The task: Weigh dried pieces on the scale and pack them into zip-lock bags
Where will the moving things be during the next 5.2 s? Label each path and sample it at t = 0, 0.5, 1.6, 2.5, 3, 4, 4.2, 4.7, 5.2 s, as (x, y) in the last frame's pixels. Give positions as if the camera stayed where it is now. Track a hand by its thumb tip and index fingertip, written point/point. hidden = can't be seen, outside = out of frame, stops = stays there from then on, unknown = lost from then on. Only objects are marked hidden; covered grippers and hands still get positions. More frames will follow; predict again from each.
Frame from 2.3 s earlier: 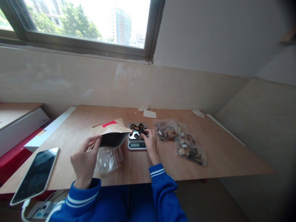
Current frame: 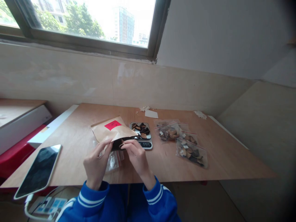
brown paper pouch with red label: (113, 131) (117, 125) (107, 115) stops
clear zip-lock bag with red seal: (115, 160) (115, 160) (115, 160) (118, 148) (114, 149) (110, 151) (110, 151) (115, 143) (119, 137)
small dried brown piece: (122, 146) (143, 130) (155, 138) hidden hidden hidden hidden hidden hidden
left hand: (111, 144)/(111, 140) (106, 123)/(105, 120) unknown
right hand: (126, 147)/(120, 149) (144, 129)/(146, 130) (157, 137)/(159, 136) (150, 134)/(151, 134) (160, 135)/(157, 136) (153, 139)/(150, 140) (141, 145)/(138, 147) (124, 146)/(125, 155) (145, 133)/(146, 127)

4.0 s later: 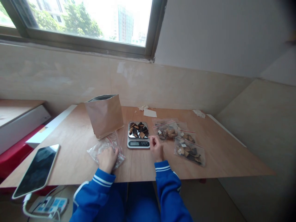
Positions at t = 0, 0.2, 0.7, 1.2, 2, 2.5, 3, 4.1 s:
clear zip-lock bag with red seal: (107, 150) (107, 150) (113, 143) (118, 137) (118, 140) (124, 139) (119, 139) (120, 140)
bunch of dried brown pieces: (139, 130) (139, 130) (139, 130) (139, 129) (139, 129) (134, 126) (128, 130) (136, 129)
left hand: (116, 148)/(113, 154) (115, 147)/(114, 155) (113, 145)/(114, 153) (115, 129)/(114, 139) (114, 132)/(114, 142) (121, 134)/(122, 143) (120, 134)/(120, 144) (116, 134)/(117, 145)
right hand: (151, 138)/(148, 139) (139, 144)/(135, 146) (122, 145)/(122, 154) (143, 132)/(144, 126) (148, 130)/(148, 130) (131, 125)/(131, 123) (126, 134)/(123, 129) (140, 128)/(140, 128)

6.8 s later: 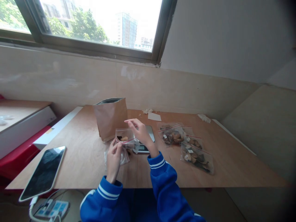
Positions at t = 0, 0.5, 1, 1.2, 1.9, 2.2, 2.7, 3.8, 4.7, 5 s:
clear zip-lock bag with red seal: (125, 139) (118, 136) (121, 138) (128, 140) (135, 145) (142, 150) (147, 150) (143, 154) stops
bunch of dried brown pieces: (124, 139) (117, 136) (119, 138) (126, 141) (136, 148) (143, 152) (147, 153) (142, 157) stops
left hand: (120, 142)/(124, 142) (111, 142)/(113, 136) (117, 146)/(122, 143) (122, 148)/(128, 145) (124, 148)/(127, 143) (130, 142)/(131, 143) (135, 146)/(135, 145) (130, 145)/(131, 144) (131, 146)/(130, 147) (134, 147)/(133, 147)
right hand: (130, 122)/(126, 123) (128, 152)/(125, 150) (143, 137)/(141, 134) (143, 133)/(139, 130) (143, 142)/(138, 140) (156, 141)/(148, 142) (163, 138)/(155, 140) (160, 146)/(155, 146) (160, 147)/(157, 149) (160, 147)/(158, 148)

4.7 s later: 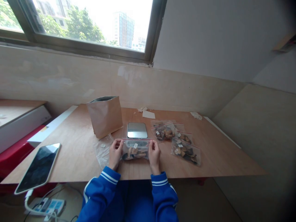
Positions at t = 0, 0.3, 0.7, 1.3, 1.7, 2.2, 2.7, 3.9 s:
clear zip-lock bag with red seal: (136, 150) (136, 150) (135, 151) (136, 152) (136, 153) (138, 153) (136, 154) (133, 156)
left hand: (124, 141)/(123, 143) (126, 142)/(126, 142) (126, 142)/(125, 142) (130, 144)/(129, 144) (129, 144)/(129, 144) (131, 145)/(131, 146) (132, 147)/(132, 148) (129, 145)/(130, 146)
right hand: (151, 142)/(149, 144) (151, 142)/(149, 143) (148, 142)/(148, 144) (148, 142)/(147, 144) (147, 143)/(145, 144) (147, 143)/(146, 144) (144, 145)/(144, 146) (131, 147)/(132, 148)

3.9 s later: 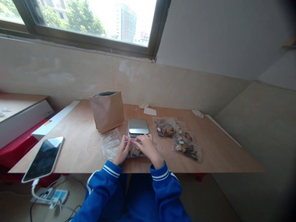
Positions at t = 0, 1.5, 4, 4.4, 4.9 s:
brown paper pouch with red label: (107, 111) (107, 111) (118, 129) stops
clear zip-lock bag with red seal: (135, 150) (135, 149) (170, 141) stops
bunch of dried brown pieces: (135, 152) (135, 152) (169, 144) stops
left hand: (131, 139)/(131, 141) (122, 137)/(127, 143) (120, 144)/(122, 144) (121, 142)/(121, 140) (120, 138)/(120, 136)
right hand: (133, 141)/(134, 143) (149, 140)/(148, 144) unknown

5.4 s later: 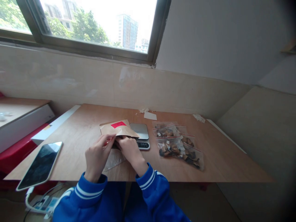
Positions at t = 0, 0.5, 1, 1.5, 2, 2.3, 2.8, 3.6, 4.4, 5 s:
brown paper pouch with red label: (118, 130) (119, 126) (120, 122) (120, 118) (119, 119) (119, 119) stops
handful of dark dried pieces: hidden hidden (131, 128) (138, 130) (138, 129) (139, 129) (139, 129) (135, 131) stops
left hand: (114, 138)/(114, 137) (115, 132)/(116, 131) (121, 125)/(121, 124) (118, 122)/(118, 121) (116, 123)/(116, 122) (115, 123)/(115, 123) (114, 124)/(114, 123) stops
right hand: (118, 141)/(115, 139) (118, 138)/(118, 135) (134, 130)/(132, 128) (138, 127)/(137, 126) (139, 125)/(141, 122) (145, 124)/(143, 123) (139, 148)/(132, 147) (138, 126)/(136, 125) stops

